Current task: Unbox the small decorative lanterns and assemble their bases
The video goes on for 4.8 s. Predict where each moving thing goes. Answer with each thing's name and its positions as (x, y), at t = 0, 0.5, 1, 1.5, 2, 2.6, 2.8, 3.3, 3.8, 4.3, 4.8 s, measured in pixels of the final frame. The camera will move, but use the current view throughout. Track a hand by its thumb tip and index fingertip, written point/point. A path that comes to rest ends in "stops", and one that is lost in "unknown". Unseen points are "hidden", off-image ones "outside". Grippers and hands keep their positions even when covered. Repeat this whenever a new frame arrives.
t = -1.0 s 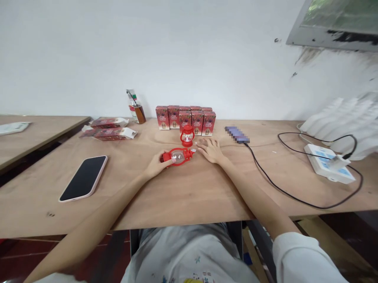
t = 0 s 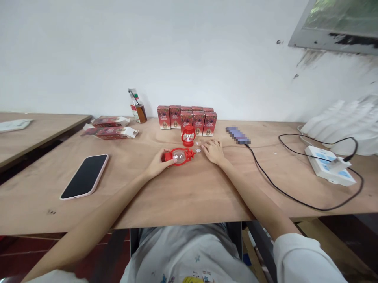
red miniature lantern: (178, 156) (176, 155) (169, 153) (174, 156) (175, 157) (173, 160) (163, 152) (168, 155) (166, 155) (167, 155) (172, 158)
small white battery cover: hidden hidden (169, 159) hidden hidden hidden (170, 152) (174, 155) (173, 155) (173, 154) (179, 159)
left hand: (178, 159)/(172, 153) (176, 159)/(168, 150) (171, 158)/(169, 150) (175, 162)/(177, 156) (175, 162)/(176, 160) (177, 163)/(178, 156) (169, 157)/(166, 148) (171, 159)/(169, 152) (170, 159)/(168, 151) (171, 159)/(168, 151) (176, 162)/(173, 154)
right hand: (202, 146)/(202, 147) (205, 144)/(206, 140) (184, 163)/(176, 158) (181, 168)/(173, 169) (180, 167)/(178, 169) (187, 162)/(184, 163) (194, 150)/(193, 151) (201, 143)/(200, 145) (200, 143)/(198, 144) (199, 142)/(198, 142) (182, 161)/(180, 161)

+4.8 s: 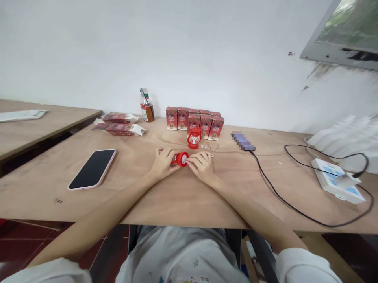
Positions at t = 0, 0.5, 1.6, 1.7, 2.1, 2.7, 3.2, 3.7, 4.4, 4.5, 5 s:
small white battery cover: (184, 160) (184, 162) hidden hidden (181, 160) (182, 161) (191, 155) (202, 157) stops
right hand: (187, 162)/(185, 162) (186, 161)/(186, 164) (180, 166)/(184, 169) (177, 168)/(182, 170) (185, 161)/(187, 161) (185, 161)/(184, 162) (195, 155)/(194, 157) (203, 151)/(203, 154) (182, 165)/(184, 168) stops

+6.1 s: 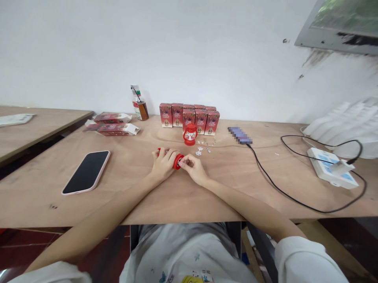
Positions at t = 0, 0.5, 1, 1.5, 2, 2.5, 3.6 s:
red miniature lantern: (174, 160) (174, 159) (174, 158) (175, 154) (175, 154) (176, 152) (177, 150)
left hand: (179, 158)/(178, 154) (179, 158)/(177, 153) (176, 157)/(175, 153) (172, 156)/(175, 151) (174, 155)/(177, 151) (174, 155)/(177, 149) (184, 158)/(193, 159)
right hand: (179, 163)/(181, 164) (179, 162)/(181, 161) (185, 156)/(184, 155) (181, 180)/(184, 181) (194, 176)/(201, 181) (199, 165)/(206, 175) (190, 156)/(183, 154)

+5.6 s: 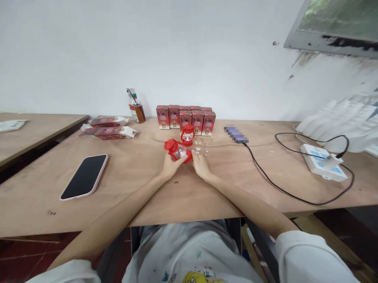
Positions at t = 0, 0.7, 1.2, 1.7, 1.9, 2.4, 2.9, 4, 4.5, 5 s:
red miniature lantern: (178, 152) (168, 144) (171, 139) (175, 135) stops
red printed lantern box: (185, 119) (185, 119) (185, 119) (185, 119) (185, 119) (185, 119) (187, 121) (180, 90) (184, 151) (185, 151)
left hand: (187, 155)/(183, 150) (176, 146)/(168, 140) (176, 145)/(167, 136) unknown
right hand: (190, 151)/(188, 161) (173, 184)/(176, 180) (206, 147)/(207, 148) (208, 148)/(206, 149) (207, 148)/(205, 150) (207, 148)/(204, 147) (206, 147)/(204, 148) (209, 145)/(207, 142) (193, 152)/(195, 143) (194, 150)/(197, 144)

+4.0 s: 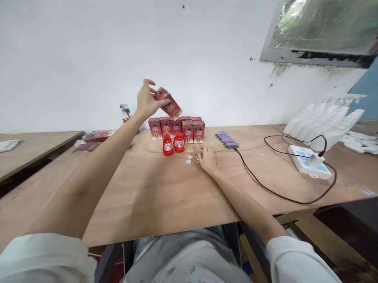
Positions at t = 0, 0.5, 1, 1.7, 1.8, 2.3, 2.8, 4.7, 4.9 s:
red printed lantern box: (168, 104) (175, 160) (176, 160) (183, 155) (182, 155) (180, 155) (185, 154) hidden (196, 150)
gold miniature lantern: hidden hidden hidden (170, 153) (170, 153) (165, 154) (167, 155) (147, 156) (148, 162)
left hand: (167, 100)/(154, 86) (165, 158)/(157, 158) (161, 157)/(161, 160) (158, 159)/(159, 159) (158, 159)/(159, 159) (156, 160)/(157, 153) (160, 161)/(166, 161) (134, 149)/(135, 150) (139, 151)/(140, 151)
right hand: (201, 152)/(199, 150) (184, 160)/(186, 151) (185, 158)/(188, 153) (195, 152)/(190, 151) (194, 152)/(190, 151) (191, 155)/(192, 151) (196, 154)/(196, 150) unknown

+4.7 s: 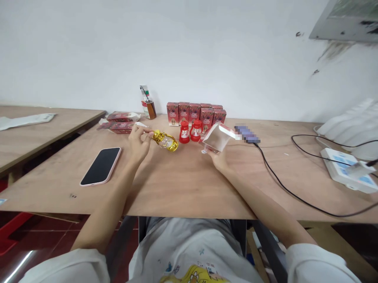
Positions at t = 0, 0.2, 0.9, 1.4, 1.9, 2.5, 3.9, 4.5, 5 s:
red printed lantern box: hidden (214, 140) (215, 134) (208, 140) (210, 139) (207, 138) (205, 139) (206, 137) (206, 136)
left hand: (153, 132)/(153, 133) (157, 135)/(158, 135) (188, 155)/(188, 145) (194, 161)/(188, 151) (194, 161)/(187, 155) (193, 160)/(186, 157) (190, 162)/(189, 158) (191, 162)/(189, 157) (192, 162)/(186, 162)

